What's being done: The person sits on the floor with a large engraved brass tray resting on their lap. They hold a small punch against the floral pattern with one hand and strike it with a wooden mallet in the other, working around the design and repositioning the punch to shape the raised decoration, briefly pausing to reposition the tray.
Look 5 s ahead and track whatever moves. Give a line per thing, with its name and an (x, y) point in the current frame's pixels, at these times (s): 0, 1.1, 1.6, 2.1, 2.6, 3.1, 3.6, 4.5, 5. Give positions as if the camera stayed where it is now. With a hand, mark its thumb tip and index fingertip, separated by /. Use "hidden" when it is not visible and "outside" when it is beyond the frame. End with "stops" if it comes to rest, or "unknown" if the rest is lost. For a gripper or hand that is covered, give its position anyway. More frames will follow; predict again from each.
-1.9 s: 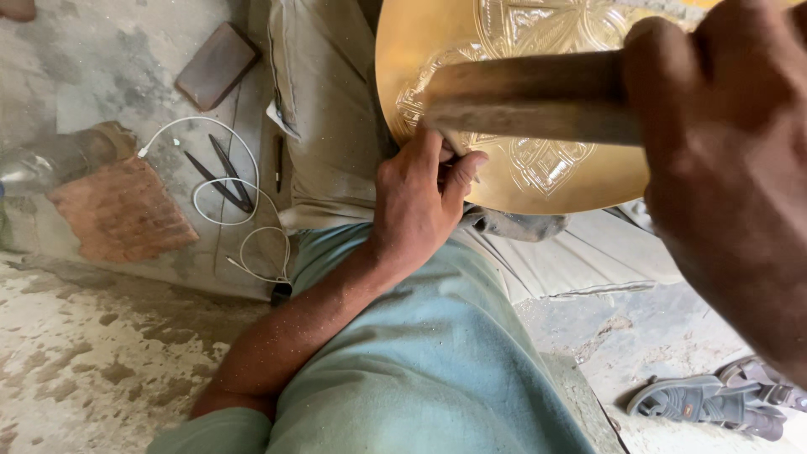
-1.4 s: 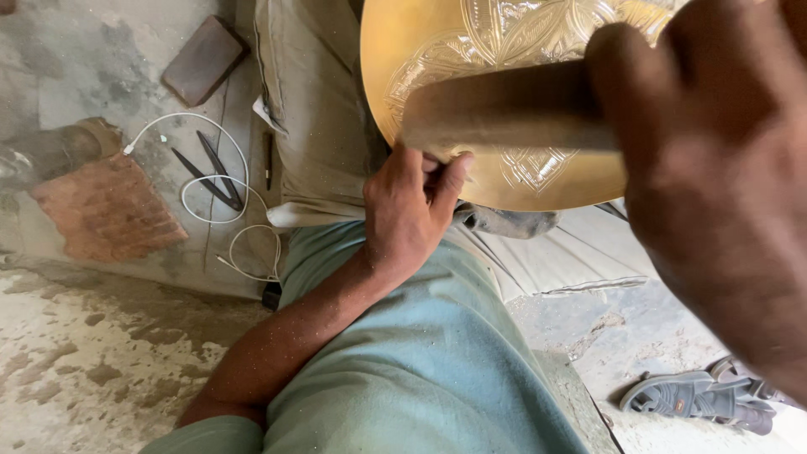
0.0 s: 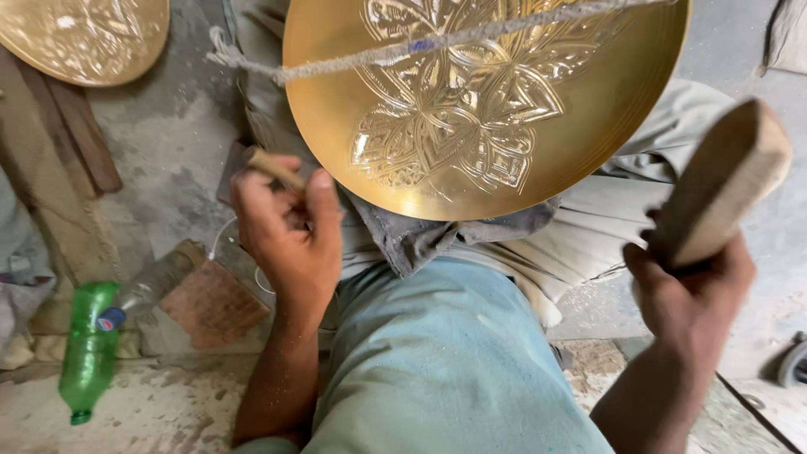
wooden mallet: (712, 195) (621, 110) (438, 64) (429, 88) (397, 111) (409, 132) (718, 198) (616, 213) (647, 225)
small wooden-handled punch: (285, 177) (362, 145) (367, 141) (373, 162) (378, 178) (434, 170) (496, 160) (519, 181) (508, 188)
left hand: (325, 174)/(296, 163) (391, 154)/(364, 153) (394, 152)/(365, 145) (395, 160)/(371, 171) (397, 172)/(380, 183) (405, 183)/(386, 187) (488, 185)/(504, 143) (496, 182)/(522, 174) (484, 185)/(496, 182)
right hand: (631, 245)/(668, 208) (600, 186)/(639, 126) (544, 74)/(500, 35) (503, 75)/(461, 37) (471, 90)/(414, 45) (485, 122)/(433, 54) (654, 248)/(712, 215) (619, 260)/(643, 215) (588, 272)/(627, 240)

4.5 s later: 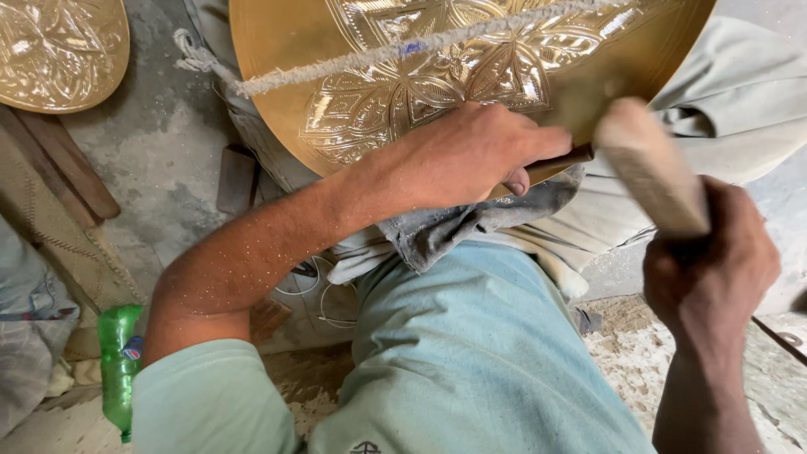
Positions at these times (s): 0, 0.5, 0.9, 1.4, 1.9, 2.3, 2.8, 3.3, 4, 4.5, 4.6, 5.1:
wooden mallet: (662, 183) (701, 194) (621, 215) (673, 235) (759, 169) outside (439, 101) (456, 67) (515, 58) (532, 61) (537, 8) (517, 52)
small wooden-handled punch: (555, 163) (544, 172) (539, 186) (523, 200) (284, 152) (358, 147) (374, 142) (386, 126) (410, 129) (419, 129) (416, 121) (420, 136)
left hand: (528, 166)/(558, 154) (516, 171)/(530, 168) (504, 180)/(519, 177) (487, 190)/(521, 195) (327, 147)/(291, 131) (391, 139)/(362, 134) (402, 135)/(376, 137) (420, 124)/(383, 124) (436, 130)/(398, 114) (447, 135)/(408, 111) (450, 135)/(409, 112) (452, 141)/(407, 114)
right hand: (668, 233)/(696, 183) (635, 251)/(677, 211) (613, 251)/(630, 221) (604, 258)/(640, 235) (662, 211)/(726, 174) (748, 111)/(777, 36) (564, 76)/(467, 4) (611, 50)/outside (659, 52)/outside (625, 51)/outside (642, 52)/outside (615, 69)/(556, 12)

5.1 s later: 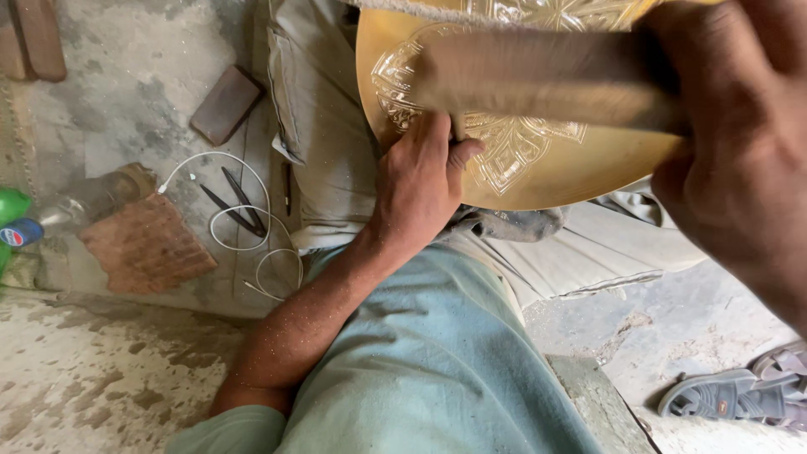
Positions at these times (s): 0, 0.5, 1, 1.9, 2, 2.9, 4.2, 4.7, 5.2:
wooden mallet: (593, 81) (571, 52) (560, 114) (713, 101) (682, 97) (762, 106) (630, 49) (668, 25) (628, 79)
small wooden-handled punch: (458, 129) (451, 134) (452, 158) (393, 76) (338, 70) (464, 116) (469, 109) (466, 114) hidden
left hand: (483, 143)/(455, 105) (481, 152)/(447, 134) (481, 164)/(452, 155) (421, 91)/(389, 53) (376, 88)/(339, 50) (483, 132)/(465, 89) (482, 128)/(462, 102) (477, 135)/(462, 105) (480, 135)/(462, 109)
right hand: (652, 126)/(645, 59) (637, 104)/(616, 28) (638, 126)/(628, 82) (696, 148)/(753, 77) (649, 153)/(726, 91) (700, 173)/(778, 111) (745, 43)/outside outside (763, 66)/(709, 6)

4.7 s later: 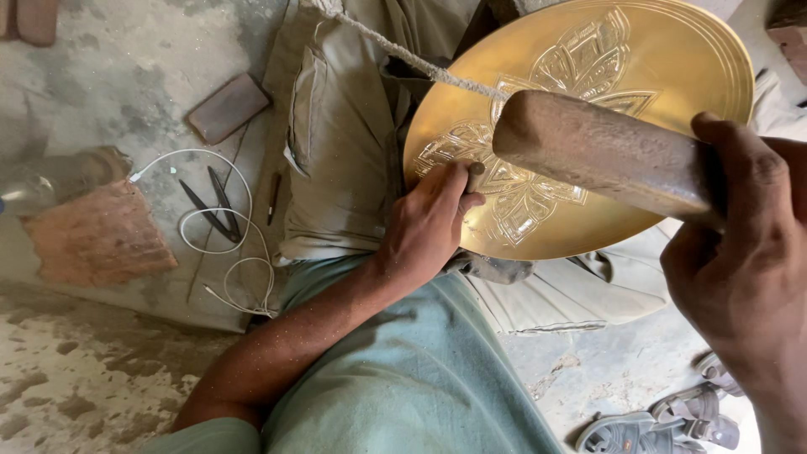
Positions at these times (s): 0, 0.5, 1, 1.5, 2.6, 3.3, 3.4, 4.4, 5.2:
wooden mallet: (637, 161) (602, 183) (589, 188) (565, 191) (607, 167) (552, 168) (567, 190) (688, 262) (627, 320)
small wooden-handled punch: (473, 180) hidden hidden hidden (484, 185) (461, 205) (462, 211) (454, 187) (553, 240)
left hand: (479, 198)/(472, 173) (480, 198)/(471, 176) (477, 201)/(461, 178) (470, 208)/(456, 190) (491, 205)/(483, 180) (482, 214)/(460, 205) (481, 214)/(460, 208) (470, 209)/(453, 177) (537, 257)/(566, 232)
right hand: (717, 205)/(718, 119) (690, 198)/(662, 154) (666, 208)/(630, 140) (643, 204)/(615, 152) (675, 192)/(664, 141) (623, 175)/(621, 136) (625, 187)/(621, 145) (646, 294)/(698, 277) (593, 333)/(621, 332)

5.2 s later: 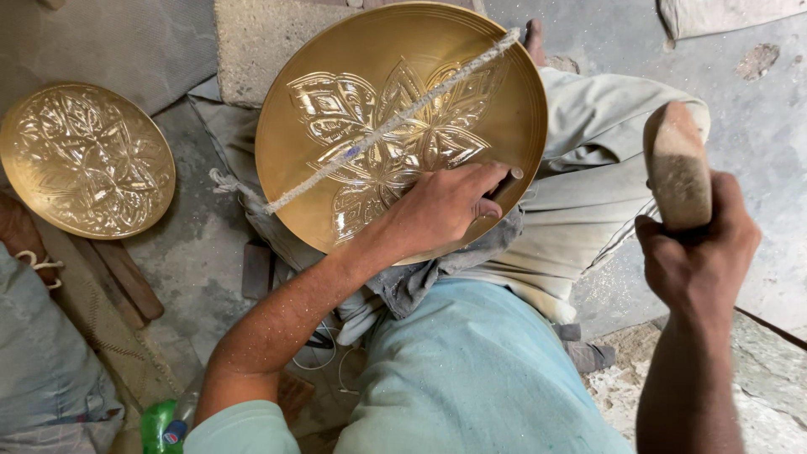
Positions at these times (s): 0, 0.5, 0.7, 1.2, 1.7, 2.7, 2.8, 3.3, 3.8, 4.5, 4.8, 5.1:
wooden mallet: (678, 179) (649, 178) (688, 175) (657, 214) (633, 235) (593, 251) (624, 215) (581, 228) (520, 247) (520, 247) (520, 247) (524, 233)
small wooden-handled punch: (502, 185) (508, 198) (511, 203) (513, 218) (510, 233) (492, 245) (422, 211) (260, 288) (250, 309) (264, 308) (263, 310) (308, 263)
large engraved brass tray: (403, 131) (403, 131) (403, 131) (403, 131) (403, 131) (403, 131) (403, 131) (400, 148) (409, 143) (398, 145) (402, 152) (402, 152)
left hand: (502, 210)/(506, 171) (504, 222)/(502, 190) (505, 226)/(512, 196) (490, 230)/(516, 213) (486, 228)/(515, 225) (481, 233)/(514, 233) (431, 226)/(430, 208) (285, 281)/(260, 277) (276, 300)/(248, 295) (291, 301)/(268, 295) (285, 305)/(259, 297) (329, 262)/(308, 247)
right hand: (647, 221)/(676, 198) (629, 223)/(647, 179) (633, 224)/(657, 195) (609, 244)/(628, 215) (590, 259)/(614, 228) (597, 269)/(614, 246) (596, 250)/(625, 234) (431, 253)/(521, 200) (485, 212)/(589, 158) (430, 228)/(488, 146) (619, 185)/(637, 162) (526, 235)/(567, 189)

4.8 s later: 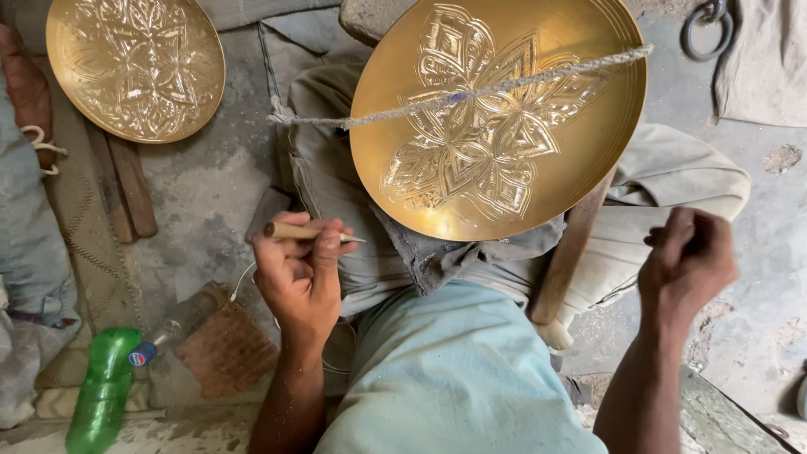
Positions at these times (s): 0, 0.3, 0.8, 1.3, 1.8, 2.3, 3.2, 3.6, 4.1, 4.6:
wooden mallet: (571, 246) (586, 228) (733, 196) (681, 132) (660, 164) (654, 236) (622, 263) (627, 236) (636, 225) (618, 194)
small wooden-handled punch: (306, 232) (369, 197) (478, 174) (483, 179) (487, 183) (526, 215) (522, 229) (516, 211) (504, 205) (490, 179)
left hand: (331, 233)/(306, 218) (391, 202)/(372, 182) (494, 195)/(474, 177) (492, 199)/(479, 176) (495, 201)/(491, 173) (504, 227)/(536, 206) (492, 228)/(510, 218) (496, 224)/(519, 200) (493, 222)/(506, 196) (494, 199)/(501, 170)
right hand: (663, 220)/(685, 203) (553, 249)/(610, 212) (621, 247)/(686, 224) (655, 174)/(647, 132) (658, 217)/(649, 168) (619, 294)/(642, 257) (608, 300)/(618, 264) (599, 290)/(616, 257) (612, 287)/(620, 244) (577, 246)/(605, 215)

